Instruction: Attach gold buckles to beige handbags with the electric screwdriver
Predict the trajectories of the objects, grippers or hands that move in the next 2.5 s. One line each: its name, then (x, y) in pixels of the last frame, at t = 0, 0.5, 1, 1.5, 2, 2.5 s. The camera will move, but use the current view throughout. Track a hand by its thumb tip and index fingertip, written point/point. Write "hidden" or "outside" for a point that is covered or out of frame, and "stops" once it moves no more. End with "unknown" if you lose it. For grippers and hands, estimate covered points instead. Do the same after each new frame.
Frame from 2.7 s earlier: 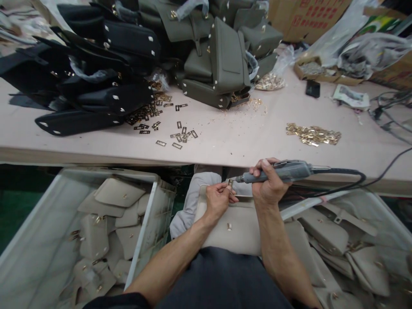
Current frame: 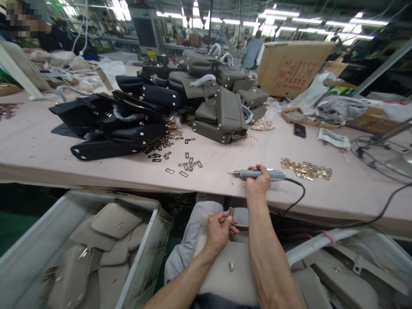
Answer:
grey electric screwdriver: (261, 174) (263, 175) (263, 175) (279, 186) (273, 212) hidden
right hand: (261, 166)/(264, 168) (263, 165)/(266, 170) (263, 165)/(266, 170) (274, 176)/(278, 179) (260, 202)/(265, 204) unknown

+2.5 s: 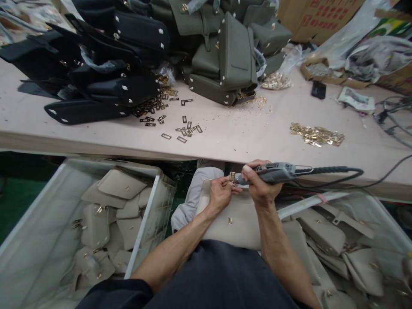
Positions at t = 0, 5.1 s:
left hand: (235, 183)/(238, 180) (242, 201)/(238, 196)

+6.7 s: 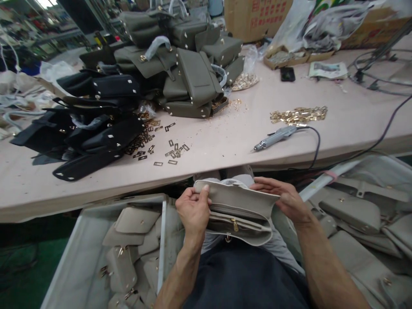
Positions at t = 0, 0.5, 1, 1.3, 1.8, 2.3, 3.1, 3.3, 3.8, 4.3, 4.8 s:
beige handbag: (237, 215) (246, 228) (237, 219) (235, 220) (228, 222) (242, 217) (245, 209) (245, 210) (247, 213) (244, 218) (242, 218)
gold buckle: hidden hidden hidden hidden hidden hidden (308, 118) (321, 110) (323, 126) (317, 136) (297, 141)
left hand: (209, 185)/(204, 195) (215, 192)/(209, 200) (220, 182)/(221, 185) (234, 195)/(228, 185) (191, 184)/(185, 178) (232, 188)/(228, 187) (235, 197)/(228, 191) stops
right hand: (278, 194)/(254, 181) (255, 202)/(248, 196) (245, 194)/(238, 189) (242, 194)/(235, 190) (241, 196)/(236, 190) (249, 192)/(238, 188) (311, 118)/(312, 117) (325, 113)/(326, 109) (327, 131)/(326, 122) (321, 133)/(318, 128) (298, 137)/(299, 136)

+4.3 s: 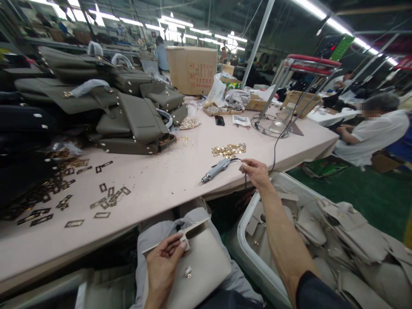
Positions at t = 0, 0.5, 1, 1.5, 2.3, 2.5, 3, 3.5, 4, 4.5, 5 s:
beige handbag: (196, 266) (195, 267) (195, 267) (192, 272) (192, 272) (191, 272) (188, 272) (186, 275) (189, 272) (187, 277) (187, 277)
gold buckle: (242, 167) (232, 171) (232, 169) (209, 186) (207, 185) (200, 185) (187, 192) (181, 193) (192, 200) (181, 241) (179, 246)
right hand: (243, 165)/(241, 161) (232, 168)/(233, 167) (231, 165)/(231, 164) (213, 192)/(212, 190) (209, 184)/(209, 184) (202, 185)/(202, 184) (191, 191)/(190, 184) (186, 193)/(180, 190) (194, 202)/(191, 201) (181, 240)/(181, 233) (181, 243)/(177, 240)

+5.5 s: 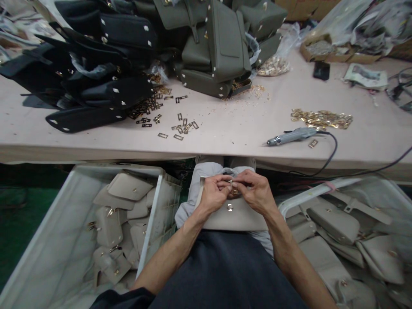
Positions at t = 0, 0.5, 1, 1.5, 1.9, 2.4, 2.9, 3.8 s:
beige handbag: (234, 209) (233, 209) (233, 210) (238, 212) (235, 216) (235, 217) (235, 217) (223, 218)
gold buckle: (232, 184) (234, 186) (233, 188) (239, 180) (241, 182) (242, 178) (241, 179) hidden
left hand: (236, 189)/(234, 180) (237, 180)/(235, 179) (235, 181)/(234, 180) (242, 185)/(242, 177) (246, 181)/(243, 180) (246, 179)/(244, 178) (246, 183)/(243, 180) unknown
right hand: (235, 183)/(232, 183) (236, 181)/(231, 180) (241, 196)/(233, 191) (242, 181)/(237, 181) (242, 180)/(238, 179) (244, 175)/(241, 175) (243, 175)/(241, 175) (236, 181)/(237, 180)

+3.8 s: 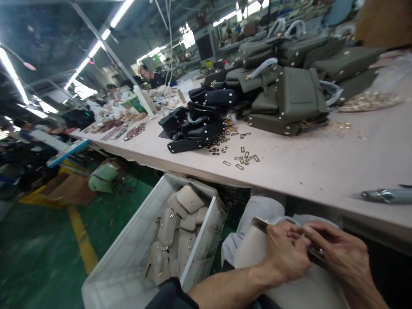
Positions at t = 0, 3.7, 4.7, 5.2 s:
right hand: (304, 229)/(305, 228) (265, 181)/(265, 178) (303, 214)/(302, 207) (295, 214)/(293, 211)

